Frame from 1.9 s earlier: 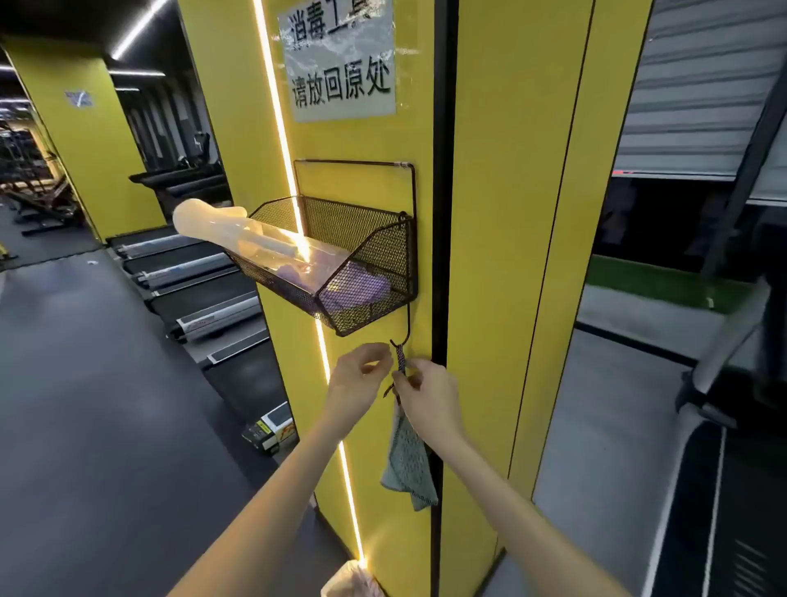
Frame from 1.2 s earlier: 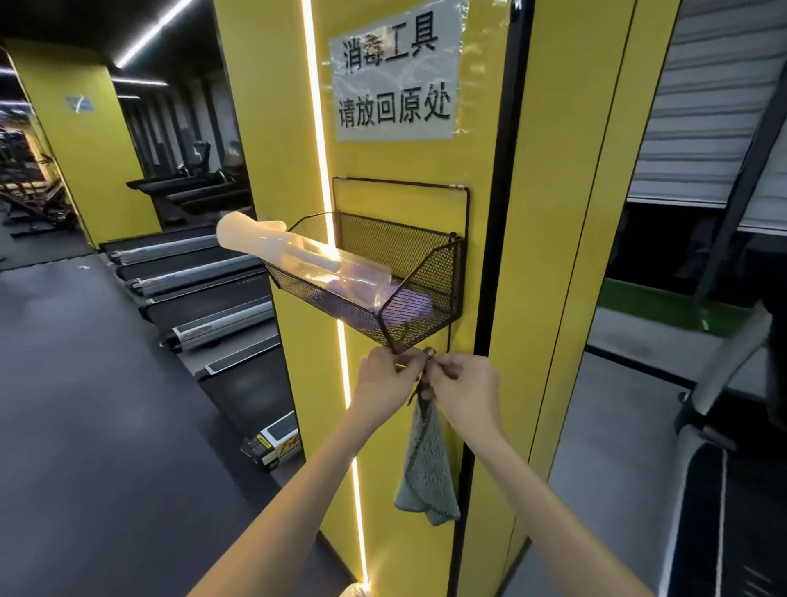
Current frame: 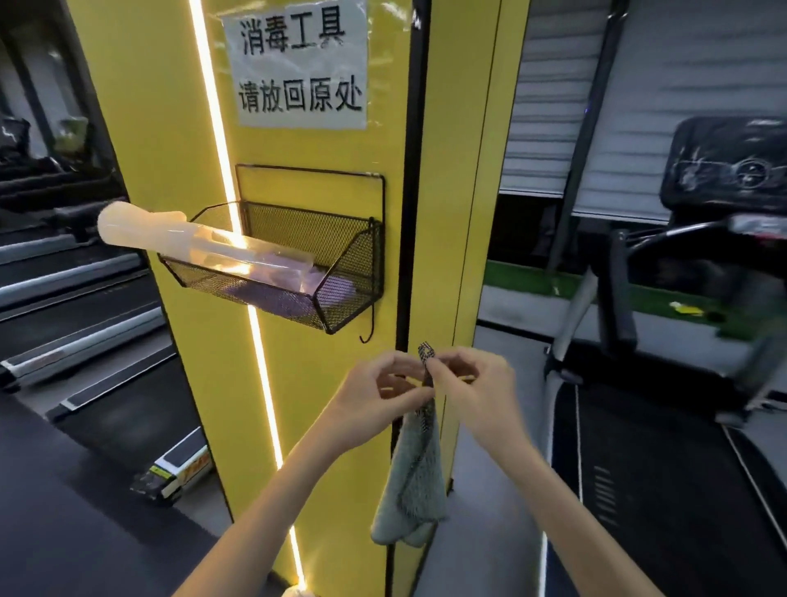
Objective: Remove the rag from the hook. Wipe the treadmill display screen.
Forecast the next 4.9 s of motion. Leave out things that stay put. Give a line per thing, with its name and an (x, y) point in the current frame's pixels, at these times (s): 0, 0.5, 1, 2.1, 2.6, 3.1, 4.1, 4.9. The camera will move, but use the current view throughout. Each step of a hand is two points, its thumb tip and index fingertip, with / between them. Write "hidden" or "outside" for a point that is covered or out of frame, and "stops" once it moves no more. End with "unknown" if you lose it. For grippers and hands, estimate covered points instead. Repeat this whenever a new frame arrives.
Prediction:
green cleaning rag: (412, 478) (637, 459) outside outside outside outside outside (786, 164)
left hand: (431, 390)/(427, 372) (651, 385)/(660, 384) outside outside outside outside outside (751, 144)/(757, 148)
right hand: (429, 360)/(422, 368) (654, 394)/(658, 373) outside outside outside outside outside/(780, 163) outside

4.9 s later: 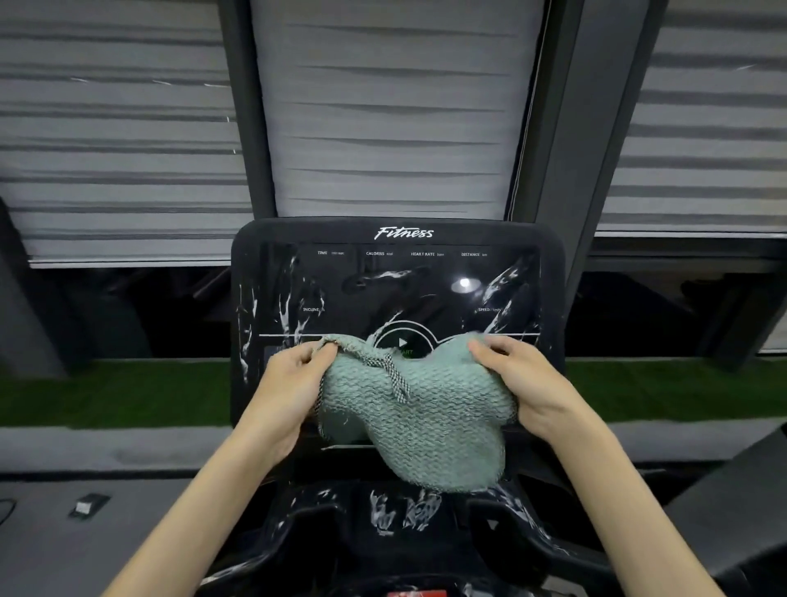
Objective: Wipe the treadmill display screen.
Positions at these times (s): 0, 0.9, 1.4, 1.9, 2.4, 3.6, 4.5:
green cleaning rag: (421, 406) (420, 411) (425, 405) (423, 359) (439, 383) (482, 364) (526, 321)
left hand: (333, 346)/(352, 354) (357, 388)/(358, 390) (405, 351)/(398, 365) (456, 385)/(433, 348) (425, 335)/(437, 331) (468, 370)/(466, 353) (408, 234)/(401, 214)
right hand: (464, 345)/(460, 344) (475, 407)/(481, 401) (444, 374)/(443, 379) (447, 376)/(421, 352) (452, 384)/(440, 364) (494, 379)/(494, 331) (535, 316)/(536, 304)

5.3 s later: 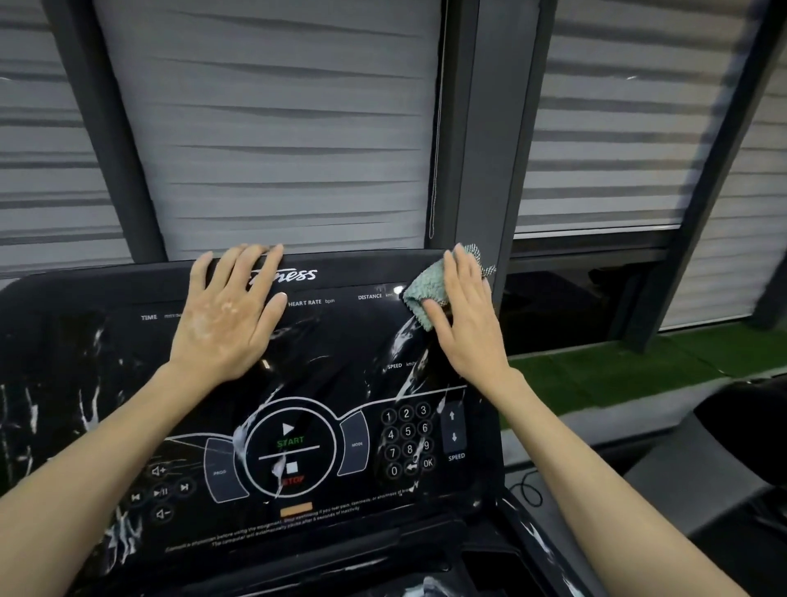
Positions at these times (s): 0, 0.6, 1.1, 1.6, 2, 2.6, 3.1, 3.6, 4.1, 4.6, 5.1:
green cleaning rag: (430, 287) (463, 432) (462, 383) (455, 326) (454, 412) (436, 453) (411, 354) (408, 304) (418, 429) (419, 470) (396, 305)
left hand: (278, 291)/(266, 249) (278, 290)/(267, 247) (279, 290)/(267, 247) (282, 290)/(268, 246) (293, 309)/(271, 261) stops
right hand: (428, 296)/(444, 254) (465, 447)/(466, 409) (464, 405)/(471, 368) (456, 345)/(459, 306) (454, 424)/(454, 382) (438, 476)/(437, 431) (413, 379)/(416, 342) (411, 321)/(412, 290) (427, 447)/(408, 417) (430, 490)/(405, 459) (407, 324)/(398, 292)

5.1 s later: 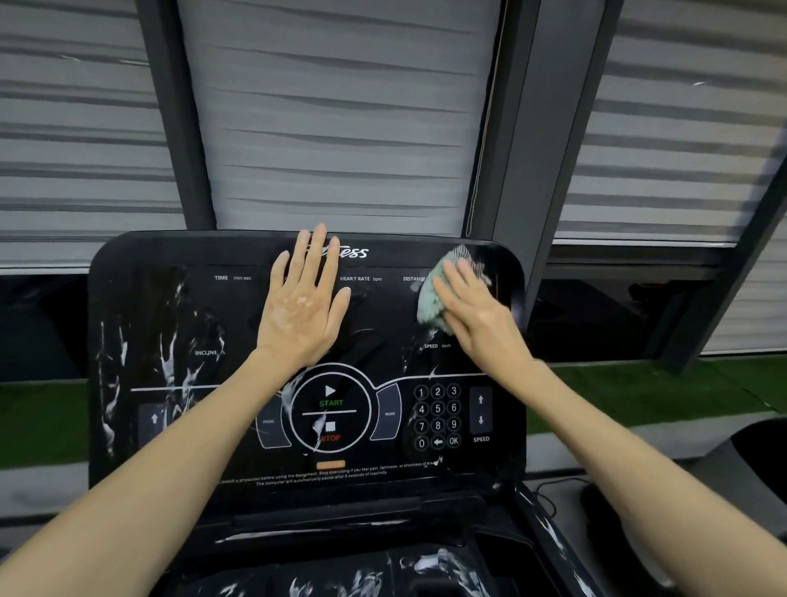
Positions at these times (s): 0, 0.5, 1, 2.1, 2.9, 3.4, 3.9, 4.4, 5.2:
green cleaning rag: (438, 289) (429, 370) (417, 377) (425, 453) (386, 397) (370, 312) (352, 395) (346, 339) (330, 426)
left hand: (343, 287)/(329, 242) (343, 287)/(329, 242) (342, 287)/(328, 241) (342, 286)/(329, 241) (341, 287)/(329, 242) (321, 283)/(320, 241) (292, 283)/(290, 239) (284, 280)/(289, 238) (271, 284)/(282, 242)
right hand: (447, 307)/(441, 278) (435, 396)/(420, 365) (427, 404)/(407, 373) (440, 475)/(413, 453) (400, 420)/(379, 393) (380, 332)/(366, 304) (362, 424)/(345, 394) (359, 371)/(341, 336) (343, 446)/(317, 417)

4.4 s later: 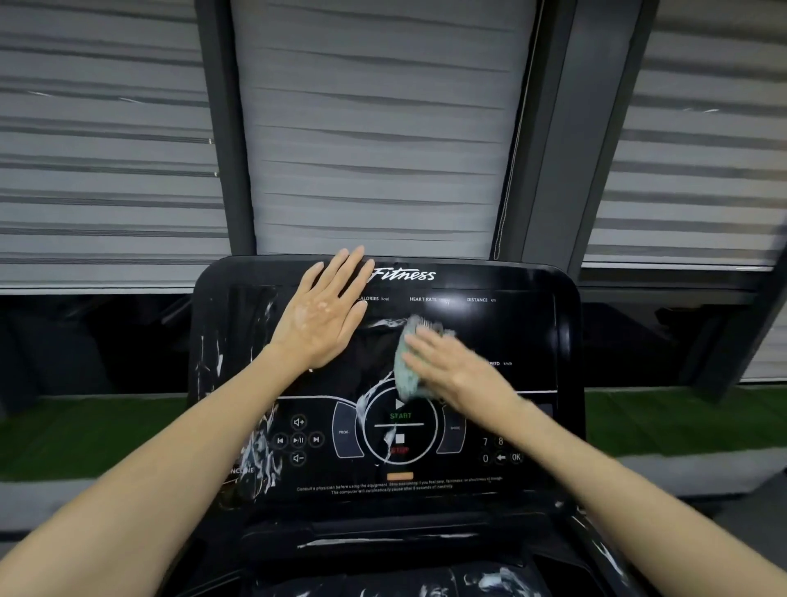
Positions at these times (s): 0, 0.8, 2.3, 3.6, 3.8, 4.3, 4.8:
green cleaning rag: (412, 356) (398, 439) (370, 318) (376, 482) (367, 376) (360, 450) (360, 302)
left hand: (360, 301)/(363, 262) (349, 304)/(357, 266) (310, 302)/(313, 263) stops
right hand: (423, 387)/(408, 353) (410, 459)/(387, 430) (380, 340)/(370, 312) (398, 502)/(371, 486) (381, 398)/(368, 377) (384, 480)/(353, 454) (374, 325)/(365, 301)

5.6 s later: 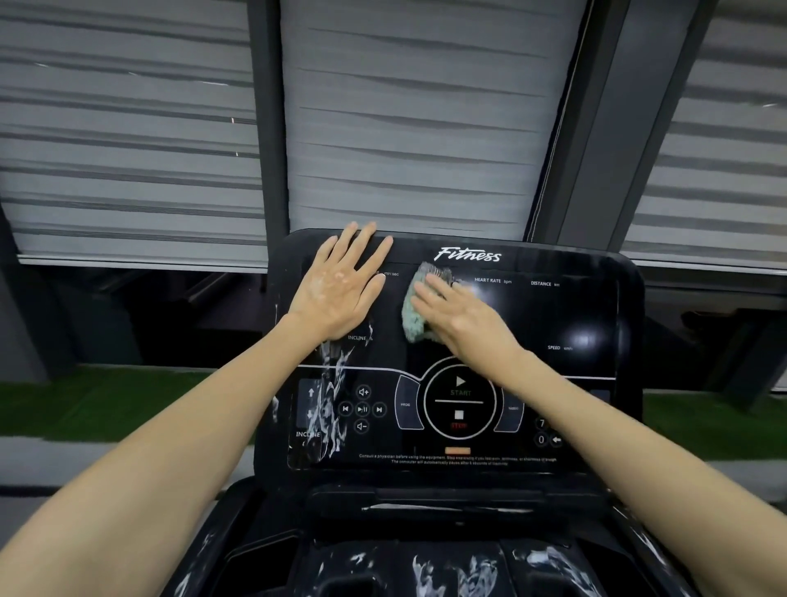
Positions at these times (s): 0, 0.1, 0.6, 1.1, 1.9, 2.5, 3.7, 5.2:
green cleaning rag: (418, 302) (421, 285) (404, 426) (389, 294) (370, 265) (358, 346) (357, 372) (412, 313)
left hand: (379, 274)/(381, 240) (379, 273)/(381, 239) (373, 274)/(380, 240) (330, 280)/(336, 242) (326, 283)/(334, 245) (325, 283)/(334, 245) (329, 283)/(333, 246) (399, 298)/(402, 297)
right hand: (435, 336)/(423, 304) (438, 314)/(427, 284) (426, 435)/(398, 423) (411, 319)/(393, 293) (384, 287)/(372, 262) (374, 380)/(358, 348) (380, 399)/(352, 371) (421, 285)/(423, 312)

